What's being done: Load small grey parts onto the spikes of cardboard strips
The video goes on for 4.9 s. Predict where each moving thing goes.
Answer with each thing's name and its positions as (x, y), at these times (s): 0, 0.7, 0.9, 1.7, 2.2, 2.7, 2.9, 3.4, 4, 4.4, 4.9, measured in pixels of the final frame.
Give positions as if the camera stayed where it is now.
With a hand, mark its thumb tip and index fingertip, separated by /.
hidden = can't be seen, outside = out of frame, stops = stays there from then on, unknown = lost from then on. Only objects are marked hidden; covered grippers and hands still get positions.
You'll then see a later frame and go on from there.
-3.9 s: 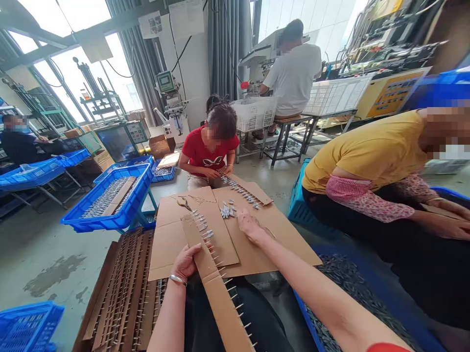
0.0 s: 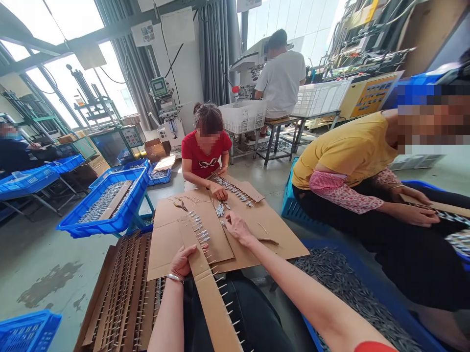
cardboard strip with spikes: (208, 290) (210, 291) (210, 290) (205, 288) (204, 289) (206, 283) (206, 284) (217, 317) (221, 329) (218, 327) (216, 327)
thin wooden spike: (226, 217) (207, 248) (207, 247) (206, 250) (206, 251) hidden hidden hidden hidden hidden hidden
small grey part: hidden hidden hidden hidden hidden hidden (221, 216) (229, 231) (227, 280) stops
left hand: (198, 246)/(202, 244) (200, 251)/(205, 247) (200, 251)/(204, 247) (201, 252)/(204, 250) (202, 251)/(203, 249) (200, 247)/(201, 247) (199, 244)/(202, 246) (210, 267)/(212, 269) (220, 291)/(219, 282) stops
right hand: (228, 222)/(225, 219) (211, 244)/(208, 246) (211, 244)/(207, 246) (210, 247)/(210, 247) (210, 250)/(209, 250) (218, 233)/(217, 235) (223, 223)/(222, 223) (229, 230)/(228, 231) (228, 281)/(229, 286) (228, 283)/(228, 288) (228, 286)/(227, 291)

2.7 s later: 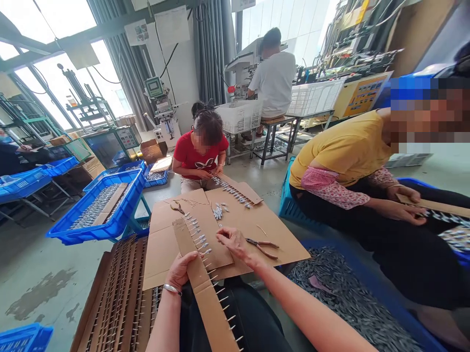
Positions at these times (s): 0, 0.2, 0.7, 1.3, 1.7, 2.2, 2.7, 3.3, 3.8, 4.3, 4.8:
cardboard strip with spikes: (204, 290) (204, 291) (216, 326) (220, 339) (217, 338) (216, 338) (217, 341) (215, 331) (199, 294) (197, 304) (202, 313)
small grey part: hidden (219, 219) (227, 234) (225, 286) (224, 289) (224, 290) (222, 292) (221, 292) hidden hidden hidden
left hand: (197, 252)/(199, 252) (196, 249)/(199, 251) (208, 273)/(210, 275) (219, 299)/(218, 289) (217, 300)/(217, 291) (216, 300)/(217, 292) (219, 301)/(218, 294) (220, 302)/(218, 296) (203, 280)/(199, 279) (200, 285)/(198, 286) (203, 288)/(201, 287)
right hand: (216, 237)/(215, 239) (220, 225)/(219, 226) (226, 233)/(226, 234) (227, 288)/(227, 292) (227, 290)/(227, 295) (227, 293)/(226, 298) (224, 296)/(225, 296) (221, 298)/(225, 299) (226, 228)/(224, 230) (202, 239)/(203, 238) (209, 244)/(207, 245)

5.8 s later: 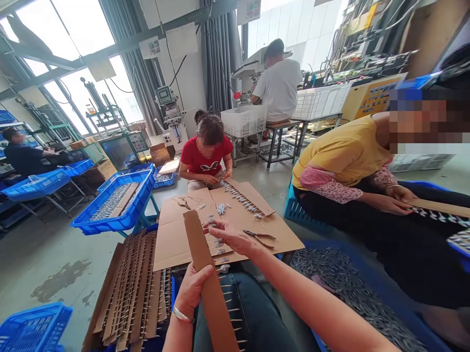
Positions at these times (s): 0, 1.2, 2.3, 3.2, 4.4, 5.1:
cardboard strip with spikes: (210, 287) (208, 265) (211, 269) (210, 269) (210, 268) (211, 272)
small grey part: (208, 226) (205, 214) (208, 221) (209, 221) (208, 223) hidden
left hand: (211, 265)/(211, 262) (199, 217)/(198, 220) (204, 224)/(206, 225) stops
right hand: (208, 229)/(206, 228) (202, 220)/(206, 225) (228, 218)/(230, 219) (217, 223)/(215, 227) (212, 225)/(212, 230) (208, 226)/(209, 229)

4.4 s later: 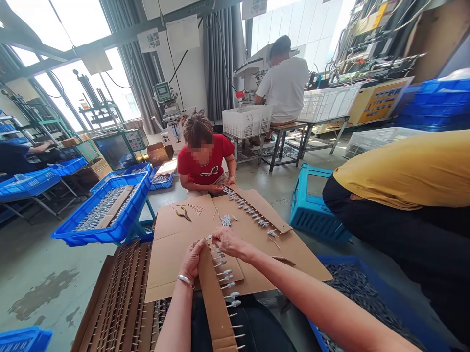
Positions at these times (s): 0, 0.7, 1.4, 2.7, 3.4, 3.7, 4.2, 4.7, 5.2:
cardboard strip with spikes: (213, 295) (215, 302) (214, 299) (216, 310) (217, 309) (216, 309) (216, 309) (216, 304) (214, 303)

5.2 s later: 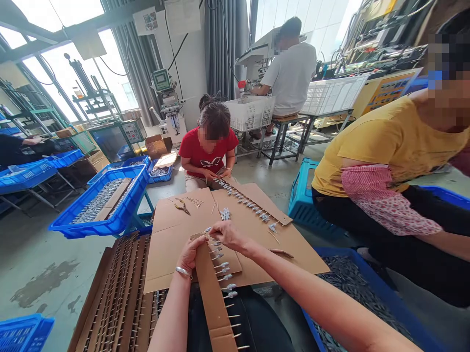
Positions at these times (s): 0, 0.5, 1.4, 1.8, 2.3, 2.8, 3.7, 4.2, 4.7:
cardboard strip with spikes: (211, 293) (212, 294) (219, 327) (223, 341) (222, 337) (222, 342) (222, 341) (223, 345) (219, 329)
small grey part: hidden hidden (232, 218) (239, 273) (231, 289) (231, 292) (231, 291) (229, 295) (230, 290)
left hand: (206, 236)/(208, 237) (207, 237)/(208, 237) (208, 283)/(205, 286) (213, 306)/(211, 299) (220, 295)/(223, 289) (223, 303)/(226, 294) (224, 303)/(226, 296) (228, 304)/(226, 299) (225, 302)/(222, 297)
right hand: (212, 234)/(208, 237) (214, 234)/(211, 236) (235, 222)/(232, 221) (243, 276)/(239, 276) (238, 294)/(232, 294) (240, 298)/(234, 297) (236, 298)/(231, 298) (231, 299)/(229, 302) (237, 293)/(235, 297)

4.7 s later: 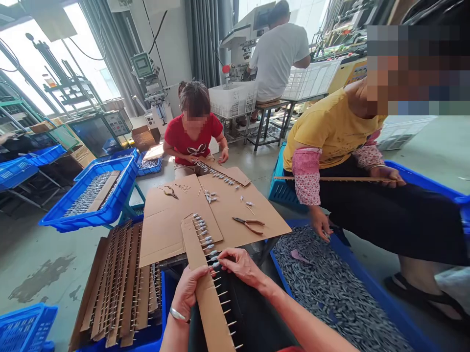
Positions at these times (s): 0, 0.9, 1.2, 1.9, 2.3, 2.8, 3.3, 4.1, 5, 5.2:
cardboard strip with spikes: (206, 289) (208, 294) (212, 301) (212, 303) (211, 304) (212, 302) (212, 304) (213, 305) (217, 308) (217, 308)
small grey part: hidden (219, 211) (231, 266) (227, 276) (222, 274) (219, 274) (218, 275) (219, 272) hidden hidden
left hand: (210, 268)/(208, 266) (210, 282)/(212, 278) (214, 283)/(221, 280) (214, 283)/(219, 278) (215, 283)/(219, 279) (215, 279)/(213, 276) (215, 279)/(210, 276) (215, 278)/(210, 277) (213, 274)/(214, 274) (214, 275)/(215, 276)
right hand: (220, 260)/(218, 264) (220, 213)/(218, 215) (232, 261)/(234, 268) (226, 269)/(230, 277) (222, 271)/(226, 280) (219, 274)/(223, 280) (219, 276)/(224, 283) (235, 269)/(236, 272) (225, 284)/(222, 289) (229, 285)/(224, 289)

